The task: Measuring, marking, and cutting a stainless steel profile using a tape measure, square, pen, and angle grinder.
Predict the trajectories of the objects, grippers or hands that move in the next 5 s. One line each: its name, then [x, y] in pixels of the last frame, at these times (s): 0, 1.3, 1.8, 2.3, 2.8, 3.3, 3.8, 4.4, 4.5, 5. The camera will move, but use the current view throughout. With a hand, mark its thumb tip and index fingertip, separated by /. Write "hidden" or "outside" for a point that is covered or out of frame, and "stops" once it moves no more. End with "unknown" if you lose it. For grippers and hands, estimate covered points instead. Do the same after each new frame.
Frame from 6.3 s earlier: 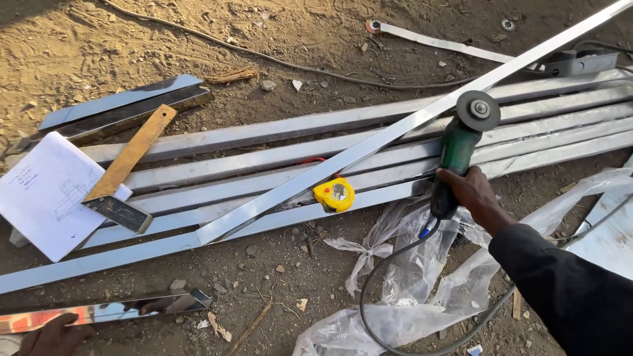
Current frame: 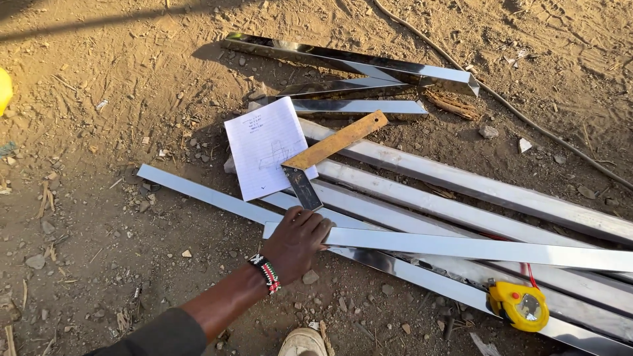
long polished steel profile: [485, 249] [454, 256] [392, 255] [341, 262] [341, 262] [355, 253] [356, 259] [368, 259] [374, 258] [387, 258]
yellow tape measure: [519, 306] [504, 303] [467, 311] [411, 310] [348, 310] [450, 290] [451, 252] [478, 255] [483, 257] [575, 266]
left hand: [318, 244]/[328, 227] [309, 266]/[334, 235] [218, 266]/[241, 254] [344, 292]/[353, 301] [263, 279]/[256, 272] [111, 238]/[108, 236] [114, 239]/[110, 245] [294, 260]/[297, 245] [321, 269]/[315, 244] [355, 261]/[347, 251]

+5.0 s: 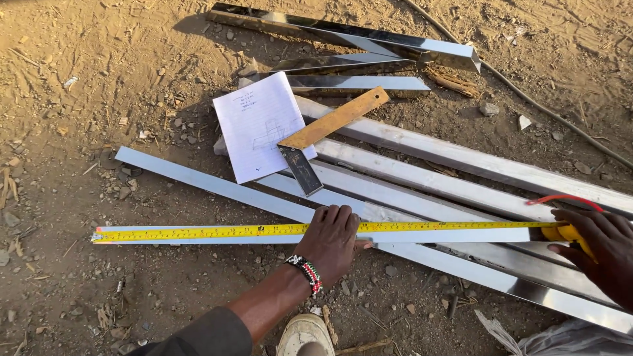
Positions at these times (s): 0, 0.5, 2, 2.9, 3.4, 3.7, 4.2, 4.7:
long polished steel profile: [396, 233] [387, 234] [477, 235] [479, 239] [488, 240] [493, 239] [475, 237] [462, 234]
yellow tape measure: [577, 237] [603, 259] [594, 260] stops
blue and white pen: hidden hidden hidden outside outside outside outside [540, 247]
left hand: [359, 240]/[349, 230] [364, 247]/[343, 228] [393, 249]/[363, 234] [394, 249]/[363, 232] [393, 250]/[366, 235] [394, 250]/[367, 235] [395, 249]/[366, 233] [418, 244]/[375, 232]
right hand: [548, 250]/[552, 212] [508, 238]/[509, 202] outside outside/[611, 344] outside/[623, 354] outside [612, 345]/[599, 315] [512, 245]/[501, 236]

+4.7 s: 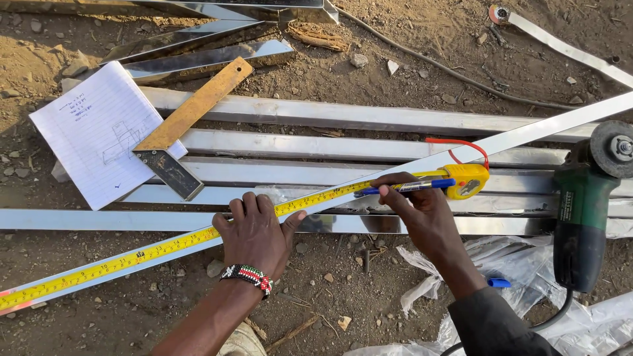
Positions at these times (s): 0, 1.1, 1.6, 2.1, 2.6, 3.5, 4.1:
long polished steel profile: [336, 195] [332, 198] [331, 199] [330, 200] [321, 204] [340, 206] [344, 202]
yellow tape measure: [466, 181] [466, 181] [466, 181] [463, 175] [436, 181] [282, 243] [287, 239]
blue and white pen: [408, 186] [401, 187] [439, 193] [478, 186] [455, 189] [298, 249] [303, 248]
left hand: [305, 216]/[265, 216] [301, 209]/[266, 217] [300, 208]/[266, 216] [298, 210]/[268, 220] [279, 219]/[268, 214] [248, 275]/[250, 257] [254, 274]/[249, 281]
right hand: [383, 191]/[376, 184] [375, 186]/[372, 187] [422, 172]/[410, 165] [442, 185]/[483, 168] [416, 193]/[457, 170] [276, 270]/[298, 215] [286, 261]/[310, 212]

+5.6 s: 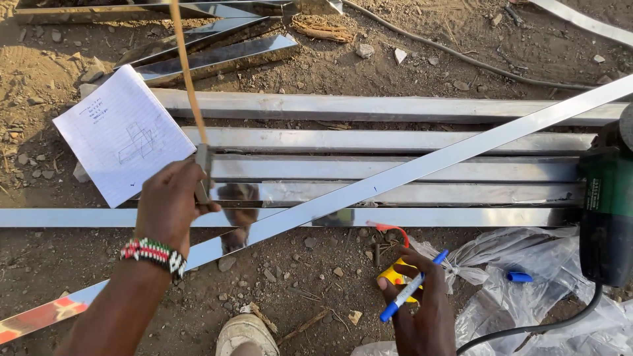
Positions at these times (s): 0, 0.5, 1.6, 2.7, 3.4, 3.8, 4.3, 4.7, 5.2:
long polished steel profile: [351, 195] [351, 195] [352, 194] [353, 189] [351, 189] [352, 194] [329, 202] [343, 189] [368, 186]
blue and white pen: [412, 287] [386, 255] [416, 185] [410, 193] [445, 186] [418, 168] [417, 173] [414, 174] [425, 172]
try square with black handle: [200, 133] [340, 182] [350, 163] [350, 164] [350, 163] [330, 175] [320, 175] [315, 170] [314, 172]
left hand: [210, 178]/[214, 184] [325, 248]/[333, 225] [351, 238]/[363, 200] [350, 236]/[362, 198] [350, 237]/[361, 198] [315, 248]/[332, 210] [277, 246]/[319, 215] [330, 236]/[321, 208] [369, 215]/[343, 196]
right hand: [380, 281]/[404, 260] [367, 233]/[388, 237] [392, 176]/[394, 176] [388, 185]/[388, 187] [420, 178]/[416, 170] [405, 185]/[400, 167] [404, 196]/[410, 180] [395, 188]/[401, 181] [398, 186]/[405, 174]

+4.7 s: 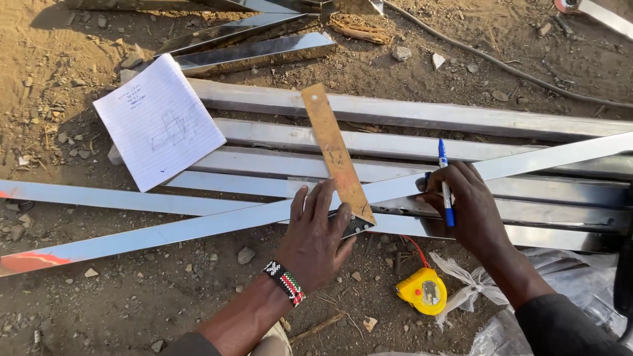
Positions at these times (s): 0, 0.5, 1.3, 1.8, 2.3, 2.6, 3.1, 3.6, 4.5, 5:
long polished steel profile: [371, 193] [394, 191] [390, 191] [385, 192] [387, 193] [391, 192] [368, 196] [373, 208] [372, 212] [368, 213]
blue and white pen: [445, 183] [459, 183] [460, 176] [427, 179] [452, 193] [445, 185] [433, 186] [441, 196] [435, 219] [415, 231]
try square with black handle: [342, 171] [341, 173] [339, 175] [339, 175] [337, 177] [332, 174] [316, 177] [335, 185] [363, 185] [361, 186]
left hand: [352, 239]/[346, 210] [393, 221]/[368, 200] [400, 216]/[366, 201] [403, 216]/[365, 203] [401, 217]/[363, 203] [384, 221]/[354, 205] [356, 237]/[335, 207] [344, 254]/[348, 226] [348, 254]/[367, 225] [344, 255]/[365, 224]
right hand: [423, 196]/[431, 189] [429, 195]/[437, 182] [447, 169]/[424, 172] [410, 178]/[398, 177] [431, 189]/[425, 196] [427, 195]/[421, 170] [415, 198]/[416, 188] [421, 211]/[428, 196] [417, 216]/[413, 206] [393, 228]/[396, 218]

